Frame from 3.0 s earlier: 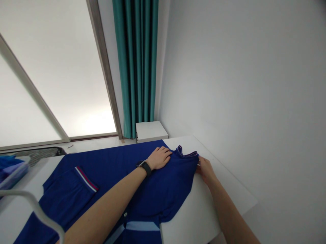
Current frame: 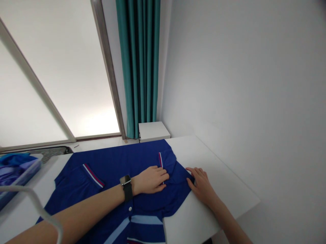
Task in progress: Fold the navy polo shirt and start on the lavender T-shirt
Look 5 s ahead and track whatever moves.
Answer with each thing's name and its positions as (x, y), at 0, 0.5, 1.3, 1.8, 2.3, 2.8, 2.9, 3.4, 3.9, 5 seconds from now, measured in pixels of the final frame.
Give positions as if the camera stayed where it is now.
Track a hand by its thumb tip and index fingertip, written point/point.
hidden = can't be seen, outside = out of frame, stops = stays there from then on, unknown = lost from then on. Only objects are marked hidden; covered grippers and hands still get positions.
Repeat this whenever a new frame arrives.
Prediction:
navy polo shirt: (131, 175) (131, 193) (132, 188) (132, 189) (133, 190) (133, 189) (133, 189) (132, 190) (131, 194) (127, 193)
left hand: (165, 187)/(166, 183) (153, 170)/(156, 171) (159, 151)/(159, 150) (160, 149)/(160, 147) (164, 148)/(163, 151) (168, 147)/(169, 146) (169, 148)/(170, 146) (163, 152)/(164, 146) (157, 171)/(160, 160) (90, 181)/(98, 175)
right hand: (189, 178)/(185, 170) (189, 182)/(187, 177) (184, 169)/(180, 170) (173, 157)/(172, 147) (170, 160)/(171, 154) (174, 160)/(172, 156) (174, 160)/(172, 156) (171, 156)/(168, 150) (166, 162)/(167, 152) (155, 156)/(153, 152)

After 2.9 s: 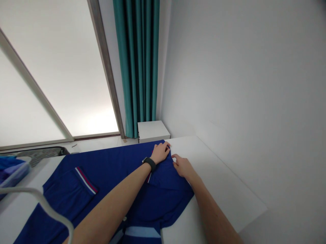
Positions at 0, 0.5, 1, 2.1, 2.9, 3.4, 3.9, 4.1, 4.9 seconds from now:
navy polo shirt: (130, 194) (128, 196) (127, 200) (123, 200) (123, 199) (122, 200) (121, 201) (122, 201) (119, 205)
left hand: (169, 149)/(170, 147) (162, 154)/(163, 147) (156, 175)/(159, 162) (81, 188)/(91, 180) (82, 192)/(91, 183) (88, 197)/(95, 183) (88, 197)/(95, 182) (87, 197)/(95, 183) (148, 190)/(153, 177)
right hand: (174, 162)/(171, 158) (171, 158)/(168, 152) (166, 164)/(167, 153) (154, 158)/(151, 153) (155, 151)/(156, 146) (141, 174)/(143, 161) (148, 174)/(149, 177) (147, 175)/(148, 179) (156, 186)/(151, 182)

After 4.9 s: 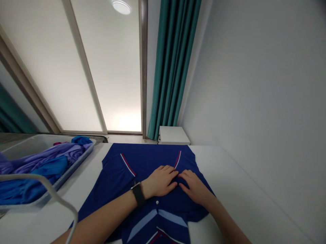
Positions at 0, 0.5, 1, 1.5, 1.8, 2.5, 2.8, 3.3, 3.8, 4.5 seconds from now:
navy polo shirt: (152, 190) (149, 181) (145, 180) (147, 179) (147, 179) (151, 194) stops
left hand: (177, 184)/(180, 174) (180, 189)/(184, 175) (178, 191)/(183, 177) (191, 188)/(194, 176) (190, 188)/(193, 182) (175, 167)/(176, 167) (175, 168)/(176, 166) (177, 169)/(173, 169) (177, 170)/(174, 169) (178, 173)/(174, 172)
right hand: (182, 183)/(177, 179) (201, 190)/(195, 178) (199, 191)/(194, 178) (199, 193)/(195, 178) (208, 186)/(202, 174) (206, 199)/(205, 200) (206, 201)/(207, 206) (211, 193)/(207, 193) (213, 194)/(214, 201) (214, 197)/(210, 196)

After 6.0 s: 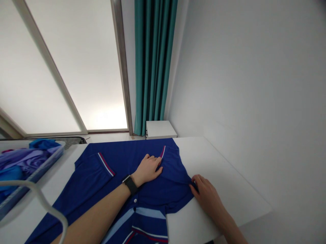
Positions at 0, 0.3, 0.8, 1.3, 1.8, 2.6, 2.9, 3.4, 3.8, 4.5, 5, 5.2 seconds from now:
navy polo shirt: (135, 194) (135, 193) (135, 193) (135, 194) (135, 194) (136, 193) (137, 192) (137, 191) (134, 186) stops
left hand: (162, 167)/(159, 166) (162, 167)/(159, 167) (162, 167)/(159, 166) (162, 167)/(160, 166) (162, 167)/(160, 166) (161, 163)/(159, 162) (160, 163)/(159, 164) (159, 160)/(158, 162) (121, 160)/(123, 154) unknown
right hand: (193, 185)/(192, 185) (195, 184)/(193, 185) (198, 188)/(192, 179) (189, 174)/(190, 178) (196, 176)/(192, 175) (181, 154)/(177, 151) (176, 149)/(176, 149) (166, 154)/(166, 148) (159, 161)/(163, 151) (159, 162)/(163, 152) (149, 165)/(154, 154) (147, 168)/(151, 156)

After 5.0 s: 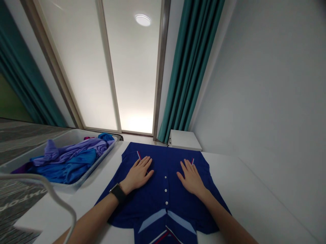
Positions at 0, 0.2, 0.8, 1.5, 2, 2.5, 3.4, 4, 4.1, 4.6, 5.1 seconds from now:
navy polo shirt: (165, 187) (164, 188) (164, 188) (163, 188) (163, 193) (163, 197) (161, 186) stops
left hand: (152, 171)/(152, 160) (153, 174)/(153, 163) (151, 170)/(152, 160) (147, 179)/(148, 166) unknown
right hand: (178, 173)/(182, 163) (176, 175)/(179, 164) (177, 172)/(181, 162) (180, 185)/(183, 171) unknown

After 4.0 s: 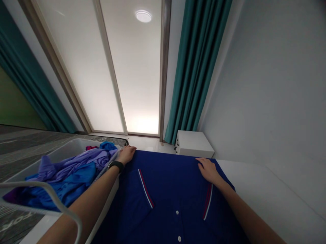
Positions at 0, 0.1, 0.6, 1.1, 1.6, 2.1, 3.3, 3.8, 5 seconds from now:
left hand: (135, 150)/(137, 149) (135, 149)/(136, 150) (135, 149)/(135, 150) (134, 148)/(135, 149) (135, 148)/(136, 150) (128, 148)/(129, 149) unknown
right hand: (200, 163)/(196, 159) (205, 160)/(201, 156) (211, 156)/(210, 159) (213, 157)/(212, 159) (214, 160)/(212, 160) (220, 163)/(218, 162) (216, 161)/(219, 165) (228, 167)/(228, 165) (222, 165)/(225, 172)

